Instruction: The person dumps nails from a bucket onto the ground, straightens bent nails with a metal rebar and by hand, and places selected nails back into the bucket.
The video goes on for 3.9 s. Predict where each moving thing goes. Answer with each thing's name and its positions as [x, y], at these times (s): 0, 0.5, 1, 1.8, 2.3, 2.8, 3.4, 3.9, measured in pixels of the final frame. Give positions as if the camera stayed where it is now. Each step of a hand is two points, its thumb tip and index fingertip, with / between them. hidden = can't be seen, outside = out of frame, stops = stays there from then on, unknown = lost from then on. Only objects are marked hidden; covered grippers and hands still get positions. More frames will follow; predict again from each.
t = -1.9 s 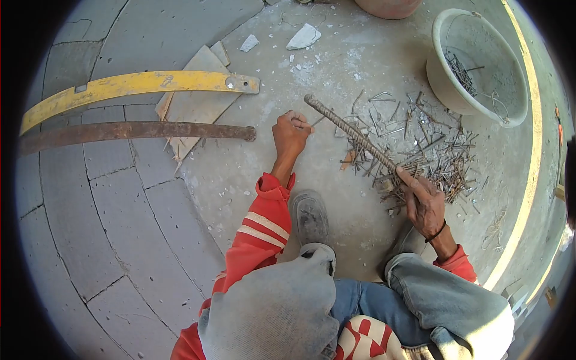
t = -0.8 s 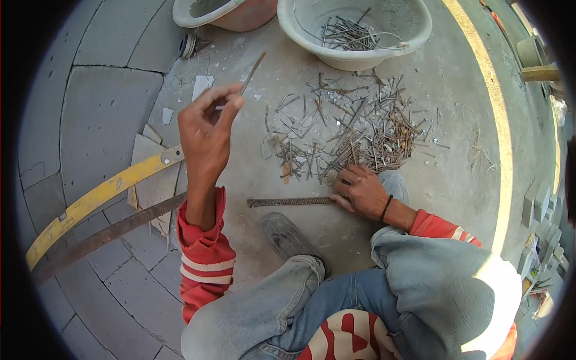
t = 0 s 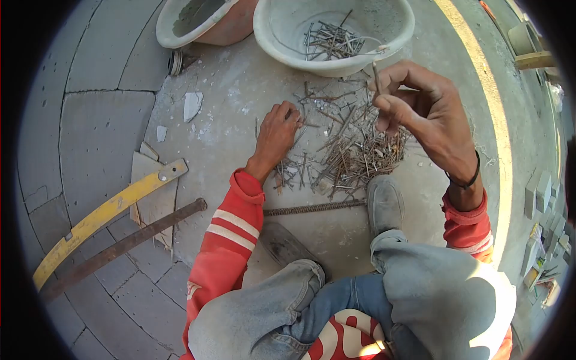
left hand: [299, 123]/[299, 117] [318, 50]/[307, 33] [294, 144]/[290, 141] [341, 73]/[333, 60] [356, 145]/[355, 135] [347, 161]/[343, 145] [341, 164]/[340, 150] [342, 154]/[339, 144]
right hand: [377, 103]/[372, 97] [405, 14]/outside [375, 132]/[373, 126] [373, 122]/[374, 124] [368, 115]/[367, 117] [362, 132]/[367, 130] [379, 134]/[381, 131] [375, 143]/[377, 138]

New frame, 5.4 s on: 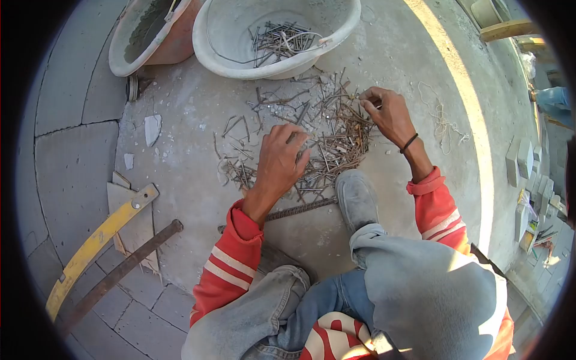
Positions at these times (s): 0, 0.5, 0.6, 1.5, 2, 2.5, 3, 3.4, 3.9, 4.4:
thin steel nail: hidden hidden hidden hidden hidden [309, 132] [305, 136] [304, 150] [314, 155] hidden
left hand: [307, 151]/[308, 138] [308, 147]/[307, 137] [309, 151]/[308, 140] [326, 152]/[326, 136] [313, 145]/[314, 136] [303, 138]/[306, 131] [299, 144]/[300, 135] [301, 148]/[299, 143] [306, 151]/[301, 140] [280, 119]/[281, 115]
right hand: [364, 101]/[365, 97] [365, 123]/[368, 120] [366, 119]/[367, 113] [364, 117]/[367, 118] [378, 115]/[379, 109] [331, 136]/[332, 129] [355, 119]/[357, 117] [340, 9]/outside [323, 154]/[313, 147] [322, 71]/[320, 64]

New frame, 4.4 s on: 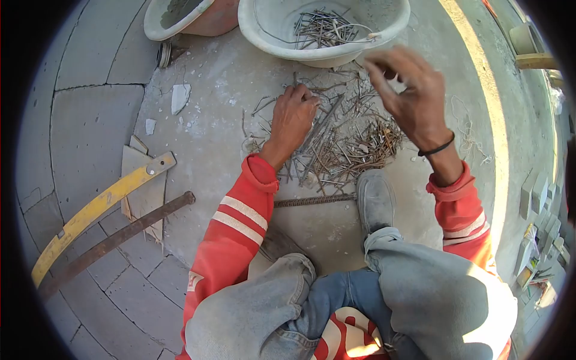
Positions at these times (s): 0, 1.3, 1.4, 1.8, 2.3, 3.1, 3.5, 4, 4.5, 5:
thin steel nail: hidden hidden hidden hidden hidden [385, 93] [445, 45] hidden hidden hidden
left hand: [314, 107]/[315, 103] [312, 125]/[306, 125] [301, 123]/[294, 122] [327, 136]/[319, 131] [328, 118]/[334, 104] [377, 112]/[378, 104] [333, 105]/[337, 101] [355, 114]/[354, 107] outside [351, 89]/[354, 85]
right hand: [370, 65]/[369, 57] [353, 126]/[349, 120] [350, 127]/[348, 120] [363, 114]/[360, 106] [363, 118]/[359, 111] [385, 97]/[391, 89] [427, 20]/[428, 20] [381, 81]/[380, 80] [460, 56]/[462, 51] [391, 93]/[386, 84]

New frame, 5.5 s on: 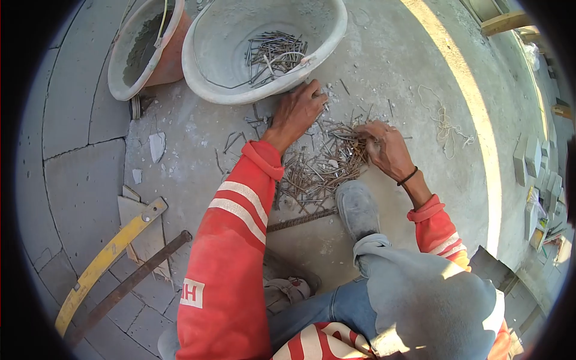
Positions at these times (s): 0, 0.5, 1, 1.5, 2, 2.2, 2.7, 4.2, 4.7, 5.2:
pair of thin nails: hidden hidden hidden hidden [403, 93] [409, 19] hidden hidden hidden hidden
short dark metal rod: hidden hidden hidden hidden hidden hidden hidden [350, 132] [367, 119] [372, 120]
left hand: [320, 107]/[323, 101] [317, 118]/[314, 110] [290, 39]/[276, 18] [351, 124]/[343, 122] [351, 117]/[349, 115] [350, 116]/[347, 111] [373, 96]/[362, 94] [330, 124]/[324, 118] [335, 126]/[335, 118] [339, 130]/[334, 121]
right hand: [367, 142]/[359, 130] [390, 112]/[394, 111] [379, 111]/[377, 106] [377, 110]/[376, 105] [410, 89]/[408, 85] [428, 25]/[420, 20] [349, 84]/[356, 81] [368, 140]/[369, 136] [360, 138]/[360, 129] [379, 155]/[380, 153]

